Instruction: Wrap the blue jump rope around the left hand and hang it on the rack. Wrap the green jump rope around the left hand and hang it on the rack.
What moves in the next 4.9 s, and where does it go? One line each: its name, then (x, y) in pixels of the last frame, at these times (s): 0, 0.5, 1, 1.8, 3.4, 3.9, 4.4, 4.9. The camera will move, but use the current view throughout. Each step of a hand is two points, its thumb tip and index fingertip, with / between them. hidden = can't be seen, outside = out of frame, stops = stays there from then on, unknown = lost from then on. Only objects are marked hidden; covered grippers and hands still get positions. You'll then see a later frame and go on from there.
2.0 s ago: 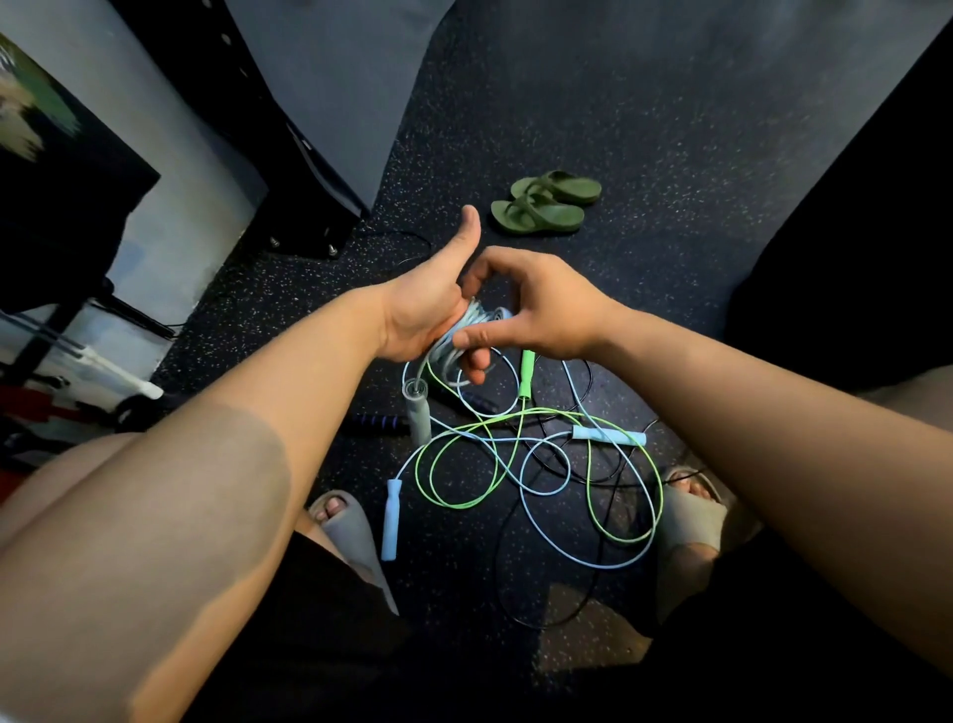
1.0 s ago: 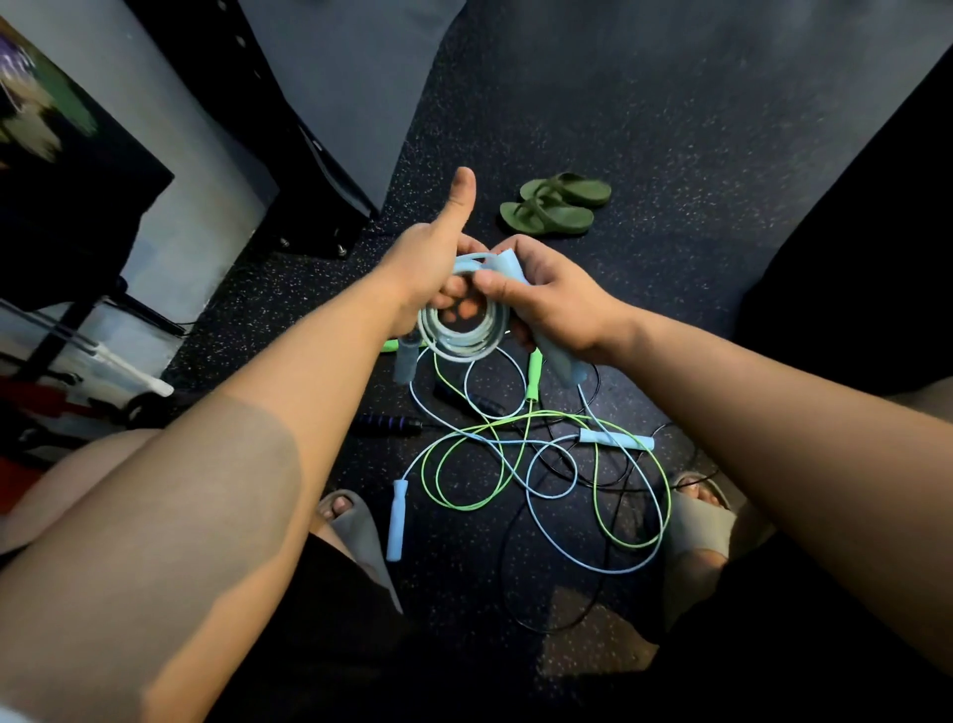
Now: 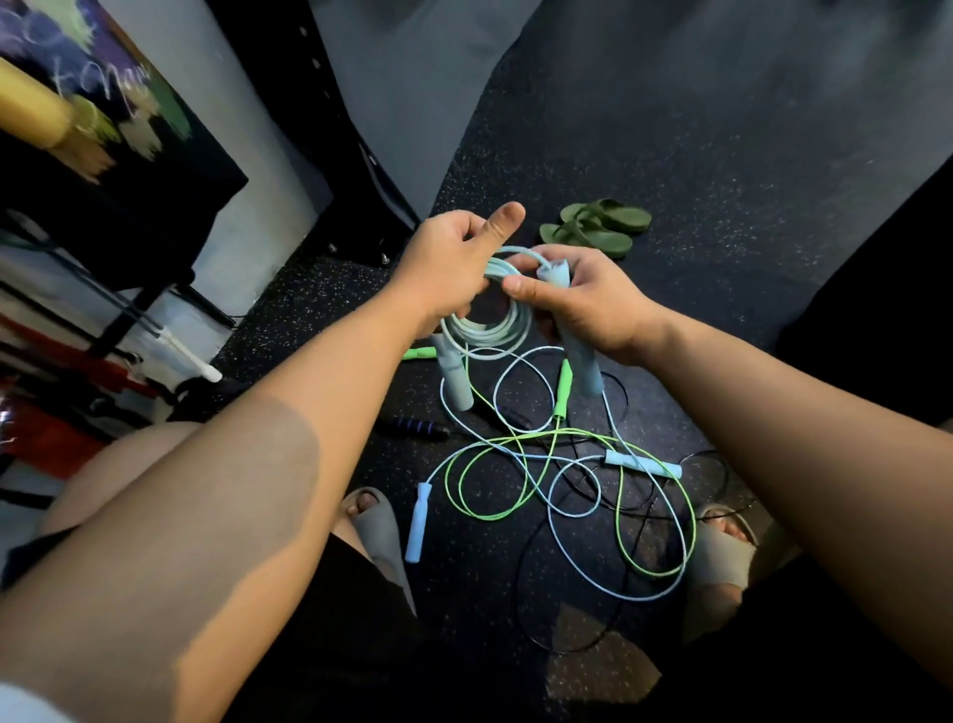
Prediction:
light blue jump rope: (490, 310) (327, 269) (175, 356) (139, 422) (111, 414) (101, 400) stops
left hand: (513, 200)/(491, 247) (287, 247)/(312, 233) (108, 356)/(96, 329) (71, 419)/(62, 406) unknown
right hand: (504, 278)/(502, 274) (330, 233)/(327, 242) (141, 330)/(145, 332) (96, 393)/(99, 391) (72, 385)/(85, 381) (147, 379)/(150, 379) (272, 356)/(275, 360) (396, 324)/(396, 327)

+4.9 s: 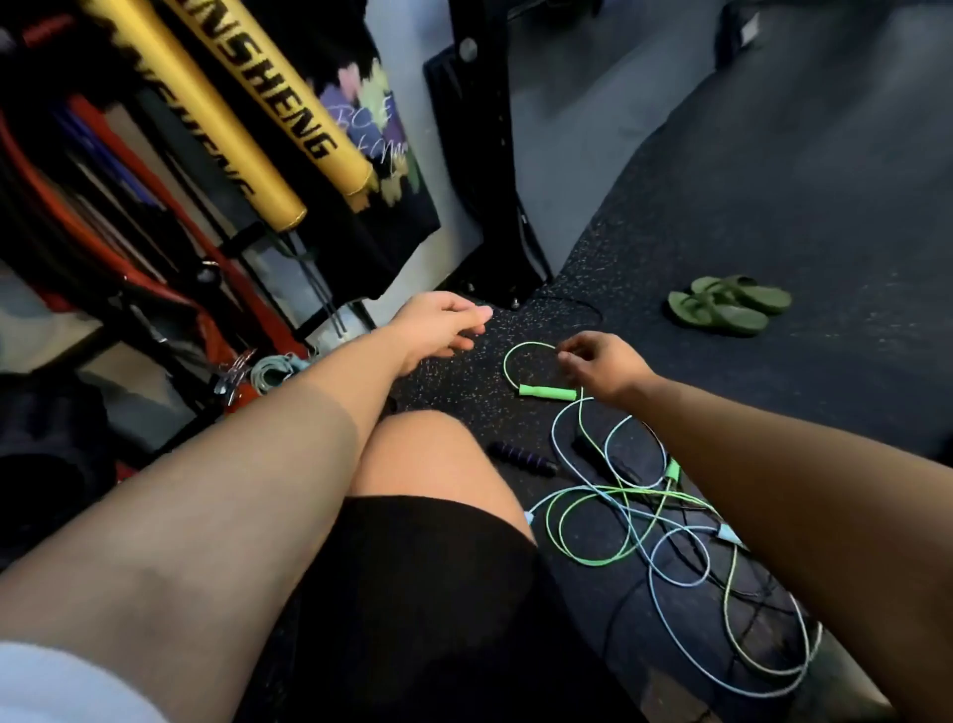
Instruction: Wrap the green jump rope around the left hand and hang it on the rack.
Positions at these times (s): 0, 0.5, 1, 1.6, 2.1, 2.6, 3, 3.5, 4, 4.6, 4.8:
green jump rope: (618, 499) (618, 499) (618, 499) (618, 499) (583, 472) (593, 411) (625, 368) (663, 352) (658, 352) (663, 376) (656, 373)
left hand: (491, 310)/(484, 319) (600, 373)/(589, 378) (577, 429)/(568, 436) (555, 393)/(541, 405) (542, 378)/(529, 378) (604, 338)/(616, 332) (646, 348)/(653, 354) (709, 305)/(698, 340) (680, 300)/(686, 316) (702, 294)/(733, 299) (704, 284)/(750, 276)
right hand: (558, 356)/(556, 359) (630, 394)/(628, 395) (606, 438)/(605, 438) (580, 407)/(578, 409) (579, 404)/(576, 403) (631, 346)/(644, 309) (695, 336)/(692, 355) (771, 320)/(774, 329) (751, 316)/(755, 316) (715, 308)/(709, 334) (715, 318)/(706, 325)

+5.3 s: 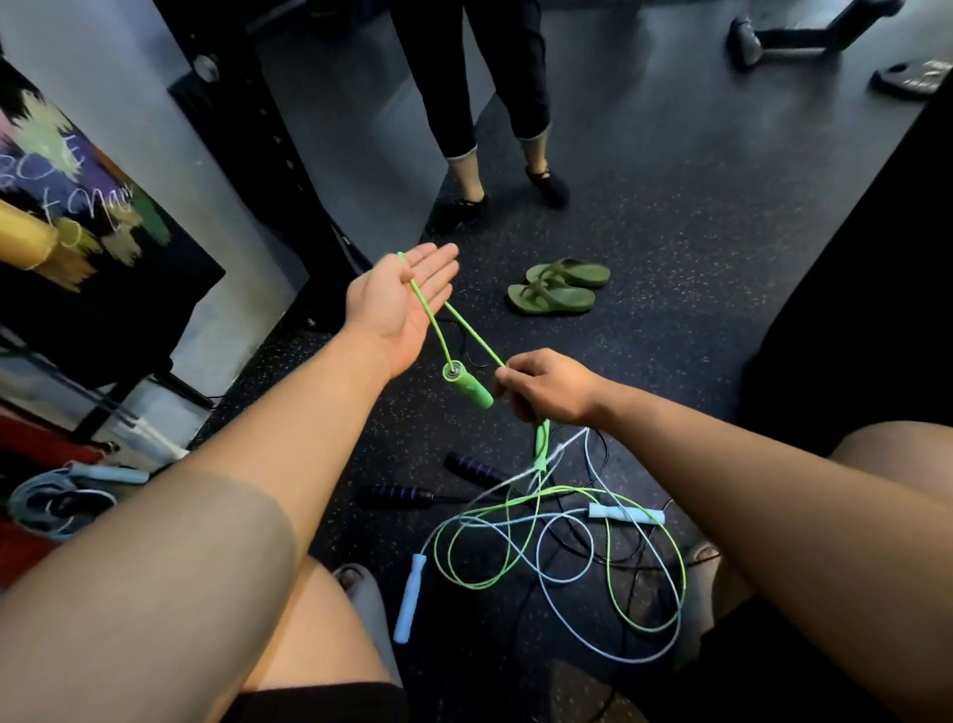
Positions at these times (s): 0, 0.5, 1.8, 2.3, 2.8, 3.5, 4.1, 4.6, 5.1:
green jump rope: (459, 365) (479, 392) (477, 378) (475, 392) (497, 388) (465, 355) (499, 389) (485, 342) (471, 355)
left hand: (414, 278)/(435, 254) (466, 308)/(488, 305) (447, 291)/(465, 287) (490, 332)/(508, 343) (508, 299)/(545, 337) (421, 242)/(473, 301) (479, 253)/(552, 373) (380, 207)/(504, 263) (445, 241)/(512, 340)
right hand: (496, 370)/(499, 398) (489, 344)/(510, 365) (506, 396)/(539, 421) (518, 334)/(529, 360) (523, 319)/(530, 354) (497, 357)/(507, 385) (522, 309)/(555, 337) (516, 344)/(528, 391) (492, 333)/(504, 369)

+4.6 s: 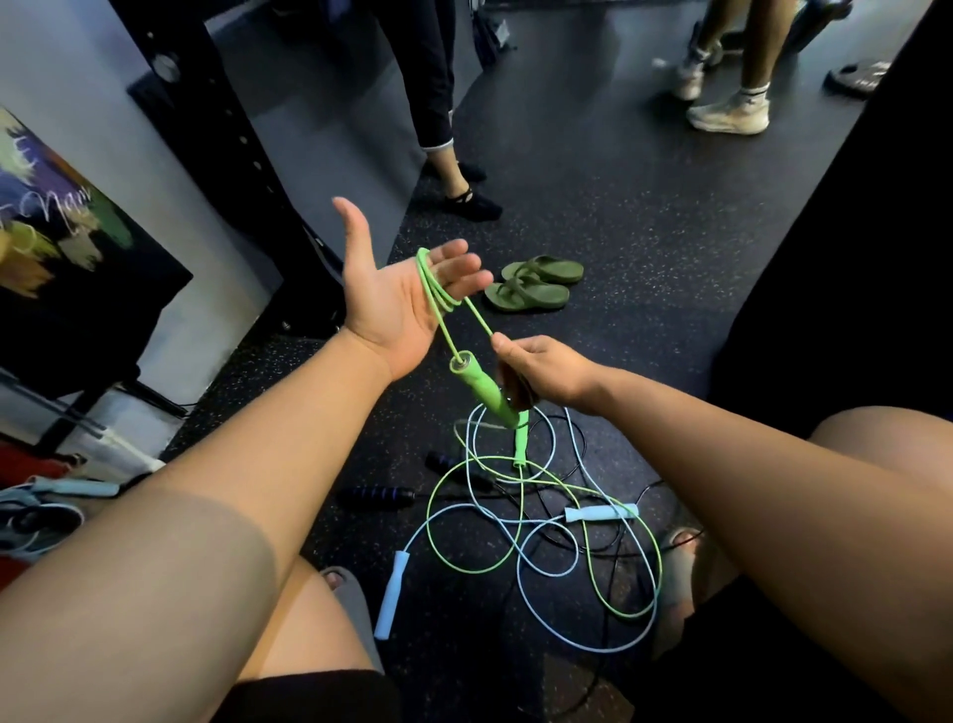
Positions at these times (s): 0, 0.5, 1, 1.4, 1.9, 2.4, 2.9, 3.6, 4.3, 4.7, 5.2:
green jump rope: (454, 335) (441, 350) (468, 357) (468, 334) (432, 306) (453, 314) (466, 326) (478, 325) (418, 328) (463, 380) (481, 353)
left hand: (344, 204)/(471, 258) (412, 238)/(484, 334) (440, 240)/(516, 353) (368, 220)/(466, 279) (285, 191)/(425, 245) (362, 210)/(497, 285) (383, 220)/(523, 305) (385, 206)/(494, 292) (322, 223)/(419, 278) (430, 260)/(504, 377) (403, 235)/(512, 335)
right hand: (488, 338)/(500, 384) (462, 328)/(475, 362) (497, 305)/(516, 346) (484, 345)/(487, 381) (478, 355)/(485, 368) (499, 291)/(480, 328) (483, 317)/(488, 335) (533, 280)/(522, 305) (495, 413)/(481, 428) (456, 363)/(478, 389) (498, 300)/(526, 343)

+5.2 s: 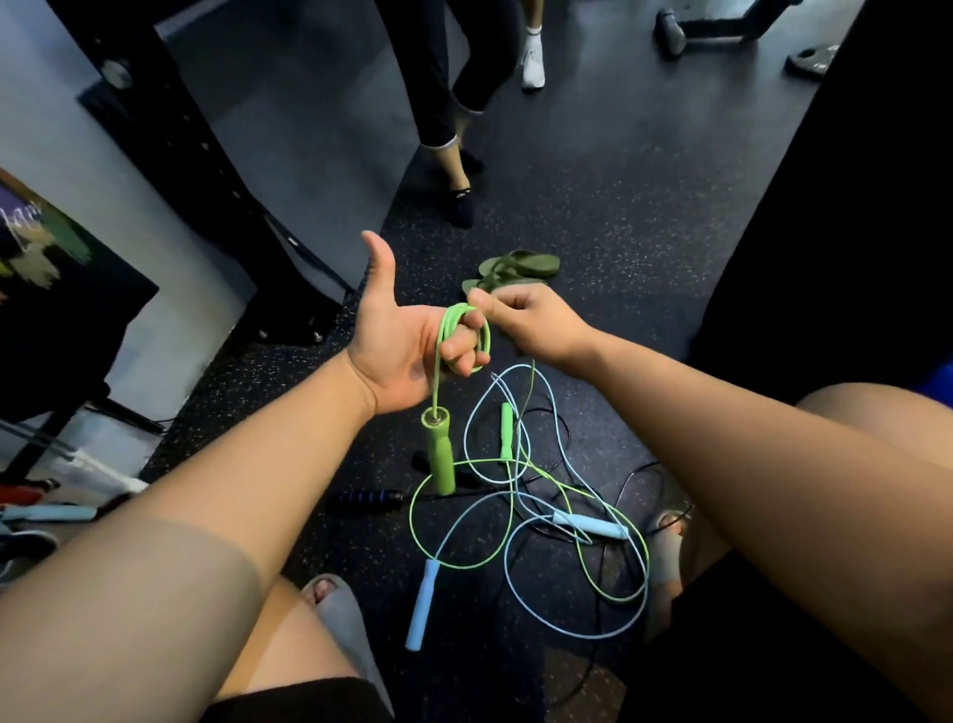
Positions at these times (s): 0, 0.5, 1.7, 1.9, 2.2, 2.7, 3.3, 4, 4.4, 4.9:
green jump rope: (453, 350) (394, 306) (419, 304) (387, 301) (369, 304) (453, 357) (408, 292) (440, 357) (453, 334) (395, 296)
left hand: (365, 236)/(481, 330) (268, 214)/(407, 252) (293, 201)/(422, 264) (280, 199)/(402, 237) (262, 207)/(343, 225) (418, 251)/(500, 356) (289, 192)/(402, 249) (429, 254)/(476, 366) (372, 223)/(456, 323) (278, 205)/(391, 254)
right hand: (468, 296)/(499, 337) (462, 390)/(463, 403) (451, 345)/(470, 373) (464, 392)/(472, 410) (437, 385)/(449, 402) (449, 275)/(489, 300) (473, 321)/(481, 353) (444, 333)/(467, 316) (477, 291)/(495, 315) (469, 359)/(475, 381)

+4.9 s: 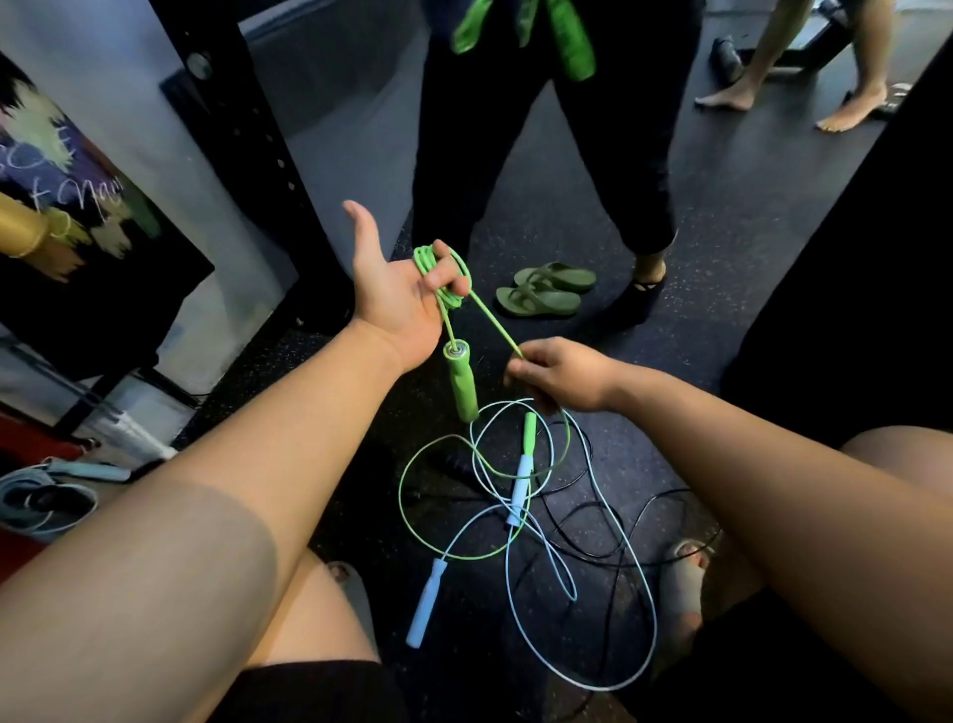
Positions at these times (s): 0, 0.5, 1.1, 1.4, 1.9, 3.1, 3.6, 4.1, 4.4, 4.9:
green jump rope: (447, 295) (464, 325) (502, 327) (454, 289) (460, 327) (486, 315) (455, 313) (479, 339) (492, 349) (493, 323)
left hand: (351, 198)/(449, 253) (445, 227)/(512, 315) (436, 215)/(510, 316) (353, 192)/(464, 254) (442, 238)/(499, 321) (400, 210)/(506, 294) (393, 207)/(469, 263) (477, 243)/(532, 353) (472, 235)/(535, 362) (399, 214)/(525, 300)
right hand: (509, 363)/(513, 386) (472, 342)/(489, 347) (527, 286)/(538, 323) (493, 369)/(491, 391) (471, 366)/(501, 376) (513, 327)/(513, 361) (480, 366)/(502, 389) (491, 344)/(505, 346) (502, 326)/(523, 315) (512, 325)/(509, 382)

